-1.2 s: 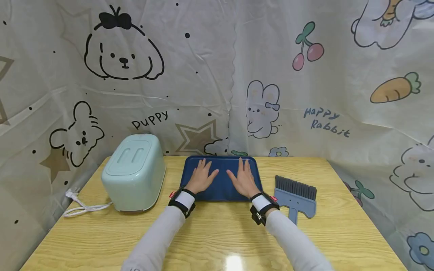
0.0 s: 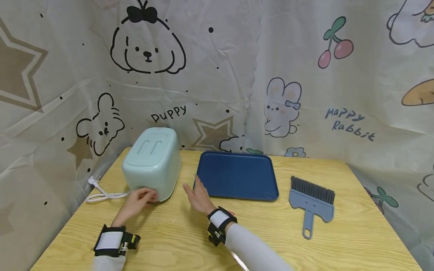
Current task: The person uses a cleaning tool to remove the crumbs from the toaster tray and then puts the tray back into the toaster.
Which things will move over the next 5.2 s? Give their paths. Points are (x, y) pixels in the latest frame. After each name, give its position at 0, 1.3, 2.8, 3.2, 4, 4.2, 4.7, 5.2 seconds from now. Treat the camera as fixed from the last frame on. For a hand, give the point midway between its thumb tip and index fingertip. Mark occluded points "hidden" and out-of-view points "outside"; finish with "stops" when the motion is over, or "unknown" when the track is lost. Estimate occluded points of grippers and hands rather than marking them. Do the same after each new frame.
mint green toaster: (152, 165) (155, 167) (162, 171) stops
left hand: (154, 189) (131, 170) (149, 171) (152, 173) stops
right hand: (187, 176) (166, 179) (166, 206) (164, 208) stops

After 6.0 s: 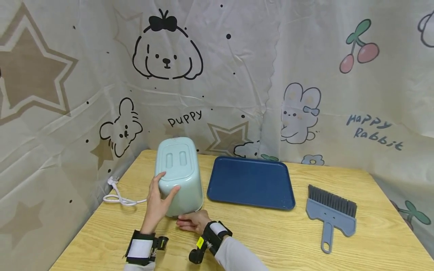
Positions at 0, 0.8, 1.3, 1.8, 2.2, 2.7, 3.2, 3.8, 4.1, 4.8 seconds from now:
metal crumb tray with gray handle: hidden hidden (184, 214) (184, 214) (184, 217) (185, 220) (185, 223) (186, 225) stops
right hand: (176, 213) (177, 211) (176, 211) (177, 213) (180, 215) (183, 219) (184, 225) (184, 229) (184, 232) (185, 234)

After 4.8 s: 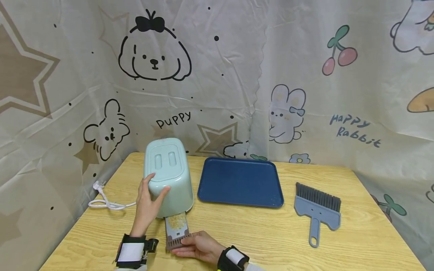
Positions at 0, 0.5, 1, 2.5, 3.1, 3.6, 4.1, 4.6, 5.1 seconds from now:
metal crumb tray with gray handle: (178, 230) (178, 232) (179, 233) (182, 235) (189, 239) (201, 238) (236, 216) (256, 190) (253, 183)
left hand: (159, 179) (159, 179) (159, 179) (159, 179) (160, 178) (159, 177) (158, 179) (220, 189) (239, 195)
right hand: (176, 237) (177, 239) (179, 241) (184, 247) (199, 250) (214, 252) (239, 233) (253, 209) (246, 201)

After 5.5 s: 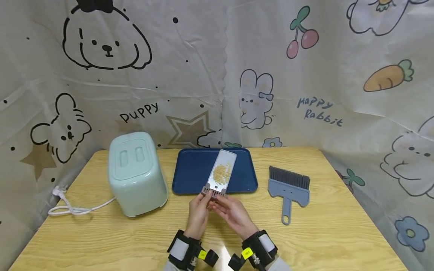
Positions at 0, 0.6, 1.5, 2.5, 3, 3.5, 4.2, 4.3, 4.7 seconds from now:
metal crumb tray with gray handle: (220, 173) (215, 177) (210, 178) (208, 178) (207, 170) (201, 176) (197, 185) stops
blue-gray hand brush: (288, 190) (288, 190) (288, 190) (298, 160) (259, 149) (230, 156) (220, 166) stops
left hand: (208, 187) (200, 186) (193, 188) (191, 186) (189, 177) (189, 177) (192, 180) stops
right hand: (212, 194) (277, 208) (288, 210) (319, 162) (280, 139) (244, 134) (228, 140) (228, 140) (231, 140)

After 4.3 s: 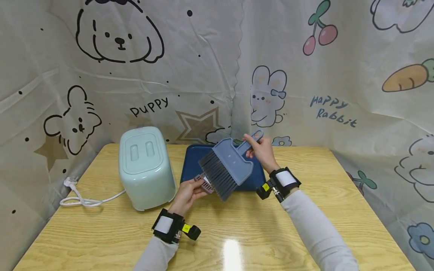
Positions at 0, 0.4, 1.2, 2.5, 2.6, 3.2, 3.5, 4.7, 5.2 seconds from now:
metal crumb tray with gray handle: (205, 182) (206, 181) (206, 176) (207, 168) (208, 168) (208, 167) (207, 170) (205, 177) (207, 175)
blue-gray hand brush: (230, 163) (232, 162) (237, 158) (248, 152) (248, 152) (253, 150) (241, 153) (232, 160) (238, 157)
left hand: (200, 177) (199, 178) (193, 176) (190, 174) (191, 173) (191, 173) (193, 174) stops
right hand: (239, 138) (242, 138) (249, 137) (258, 136) (259, 137) (264, 134) (255, 133) (240, 137) (248, 137)

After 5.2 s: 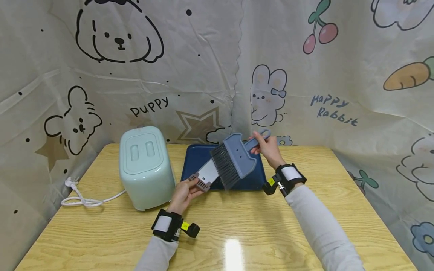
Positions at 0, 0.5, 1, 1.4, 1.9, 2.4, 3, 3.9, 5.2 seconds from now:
blue-gray hand brush: (238, 157) (244, 153) (245, 153) (245, 153) (248, 152) (250, 153) (254, 155) (231, 159) (235, 155)
right hand: (248, 136) (253, 134) (255, 135) (257, 136) (258, 136) (260, 136) (262, 138) (238, 133) (242, 131)

